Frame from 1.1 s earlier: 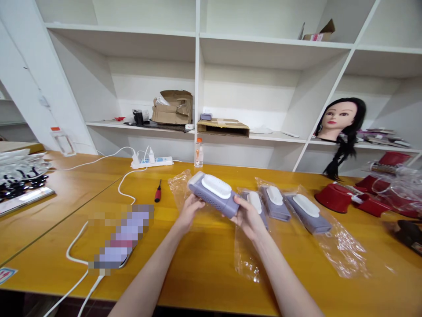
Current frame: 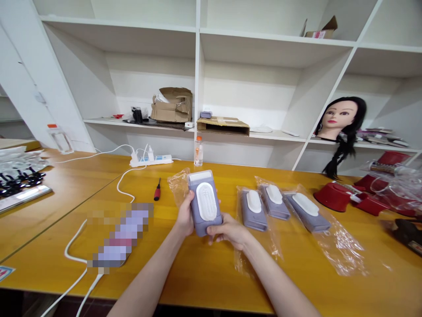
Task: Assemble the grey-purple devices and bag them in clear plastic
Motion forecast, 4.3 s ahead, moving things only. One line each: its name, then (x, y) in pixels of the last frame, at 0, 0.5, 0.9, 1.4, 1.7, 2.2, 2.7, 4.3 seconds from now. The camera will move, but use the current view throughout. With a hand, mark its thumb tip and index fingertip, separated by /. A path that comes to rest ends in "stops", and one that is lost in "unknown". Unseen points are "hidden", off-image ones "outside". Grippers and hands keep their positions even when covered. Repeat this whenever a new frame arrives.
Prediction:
grey-purple device body: (205, 204) (204, 204) (202, 204) (206, 204) (202, 204) (212, 238) (213, 232) (196, 210)
translucent plastic cap: (200, 176) (200, 177) (197, 176) (200, 178) (197, 178) (227, 203) (226, 196) hidden
white oval brush: (206, 201) (204, 200) (202, 198) (206, 198) (202, 196) (216, 234) (216, 227) (196, 202)
left hand: (193, 189)/(209, 186) (193, 188)/(209, 186) (191, 187)/(207, 186) (194, 190)/(212, 189) (191, 188)/(211, 190) (216, 209)/(225, 222) (218, 205)/(229, 218) (190, 186)/(209, 189)
right hand: (206, 231)/(206, 223) (207, 230)/(205, 223) (213, 235)/(207, 219) (210, 230)/(210, 222) (215, 213)/(214, 216) (225, 199)/(219, 198) (225, 195)/(219, 193) (206, 197)/(201, 196)

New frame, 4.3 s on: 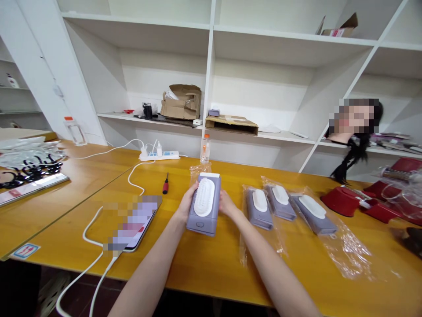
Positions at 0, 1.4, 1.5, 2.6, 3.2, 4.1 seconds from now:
grey-purple device body: (204, 205) (216, 232) (217, 232) (208, 216) (196, 198) (212, 205)
small white roller: (209, 175) (233, 201) (234, 202) (232, 182) (212, 198) hidden
white oval brush: (204, 197) (221, 228) (222, 229) (208, 207) (195, 189) (218, 194)
left hand: (200, 182)/(218, 186) (223, 205)/(231, 214) (224, 207)/(231, 212) (203, 184)/(221, 193) (186, 176)/(203, 180) (204, 186)/(213, 184)
right hand: (213, 194)/(209, 193) (227, 196)/(224, 199) (226, 197)/(225, 202) (235, 171)/(227, 180) (212, 191)/(212, 194) (213, 201)/(219, 186)

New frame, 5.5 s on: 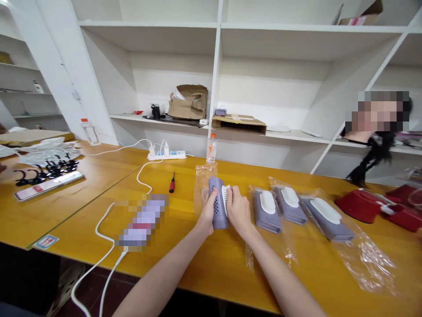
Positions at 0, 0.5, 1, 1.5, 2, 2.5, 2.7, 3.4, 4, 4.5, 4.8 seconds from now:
grey-purple device body: (218, 203) (209, 195) (170, 182) (199, 187) (217, 199) (218, 199) (217, 198) (217, 198) (214, 197) stops
white oval brush: (226, 201) (222, 190) (202, 208) (194, 204) stops
right hand: (229, 189)/(228, 193) (224, 181)/(221, 183) (201, 196)/(201, 197) (220, 191)/(215, 196) (224, 214)/(223, 194) (220, 226)/(217, 217) (221, 222)/(220, 215) (218, 225)/(216, 211) (215, 229)/(213, 212) (225, 222)/(216, 209) (211, 226)/(217, 201)

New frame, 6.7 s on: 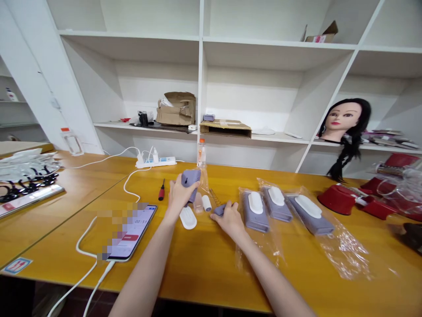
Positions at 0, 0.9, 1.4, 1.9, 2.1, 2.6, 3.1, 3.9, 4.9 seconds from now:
grey-purple device body: (190, 181) (186, 191) stops
grey-purple device body: (255, 212) (255, 212) (255, 212) (255, 212) (255, 212) (255, 212) (255, 212) (236, 200) (204, 195)
clear plastic bag: (257, 233) (257, 233) (257, 233) (257, 233) (257, 233) (257, 233) (257, 233) (245, 224) (214, 214)
white oval brush: (255, 203) (255, 203) (255, 203) (255, 203) (255, 203) (255, 203) (255, 203) (239, 196) (204, 188)
left hand: (198, 182)/(183, 174) (213, 201)/(212, 193) (226, 220)/(231, 216) (238, 241)/(243, 237) (230, 229)/(234, 220) (228, 224)/(229, 218) (226, 224)/(228, 217) (224, 202)/(230, 198) (192, 189)/(201, 184)
right hand: (212, 215)/(225, 205) (220, 209)/(227, 196) (264, 193)/(269, 210) (245, 213)/(260, 203) (244, 213)/(254, 199) (245, 213)/(252, 198) (245, 211)/(255, 198) (239, 214)/(248, 191) (233, 227)/(229, 217)

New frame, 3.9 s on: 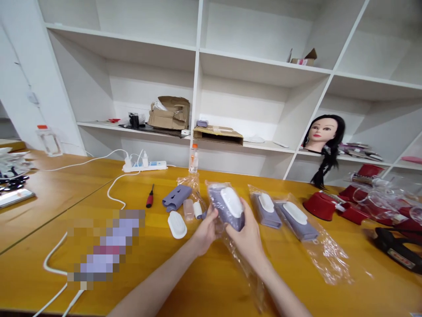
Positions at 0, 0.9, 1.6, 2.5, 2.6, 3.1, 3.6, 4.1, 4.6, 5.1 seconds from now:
grey-purple device body: (228, 207) (197, 200) (257, 228) (238, 210) (221, 210) (211, 218) (205, 218) (203, 213) (205, 212) (201, 207)
clear plastic bag: (237, 231) (207, 221) (233, 195) (234, 212) stops
white oval brush: (231, 202) (196, 193) (252, 220) (237, 199) (217, 199) (217, 211) (212, 213) (214, 208) (235, 222) (236, 218)
translucent plastic cap: hidden hidden hidden (216, 183) (203, 183) (208, 190) (203, 188) (203, 186) (198, 187) (197, 180)
left hand: (216, 208)/(222, 204) (184, 194)/(194, 189) (234, 202)/(224, 188) (218, 201)/(229, 203) (201, 196)/(217, 196) (207, 202)/(217, 204) (201, 200)/(212, 202) (202, 198)/(211, 199) (191, 197)/(208, 197) (190, 196)/(202, 193)
right hand: (230, 220)/(240, 197) (225, 234)/(221, 224) (265, 243)/(269, 235) (248, 220)/(244, 218) (230, 218)/(225, 220) (215, 201)/(215, 199) (215, 206)/(214, 207) (217, 202)/(214, 201) (234, 207)/(238, 207) (209, 228)/(206, 214)

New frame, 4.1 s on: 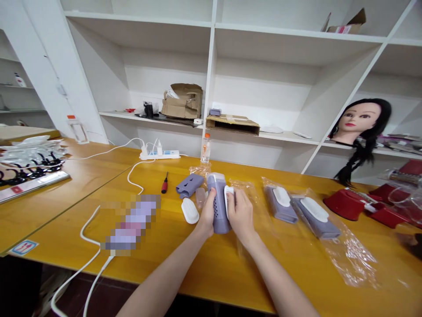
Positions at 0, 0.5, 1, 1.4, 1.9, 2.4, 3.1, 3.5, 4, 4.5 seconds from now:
grey-purple device body: (219, 204) (218, 203) (216, 198) (215, 199) (224, 236) (219, 235) (217, 218) (221, 237) (222, 230) (212, 210)
white oval brush: (229, 200) (249, 215) (253, 211) stops
translucent plastic cap: (216, 177) (211, 177) (210, 171) (209, 171) (243, 205) (277, 195) (267, 229) (269, 228) (270, 227) (272, 226)
small white roller: hidden hidden hidden hidden hidden (240, 206) (227, 186) (241, 205) (254, 191) (241, 223)
left hand: (215, 188)/(224, 190) (204, 187)/(221, 188) (203, 186)/(215, 184) (205, 188)/(218, 187) (236, 228)/(239, 216) (232, 220)/(233, 210) (224, 203)/(224, 200) (234, 225)/(238, 218) (228, 206)/(229, 204) (213, 189)/(216, 190)
right hand: (230, 193)/(227, 192) (247, 199)/(251, 200) (222, 219)/(218, 204) (219, 227)/(218, 216) (240, 200)/(232, 192) (272, 180)/(264, 179) (256, 198)/(257, 199) (236, 203)/(231, 205) (256, 183)/(249, 191) (237, 213)/(242, 211)

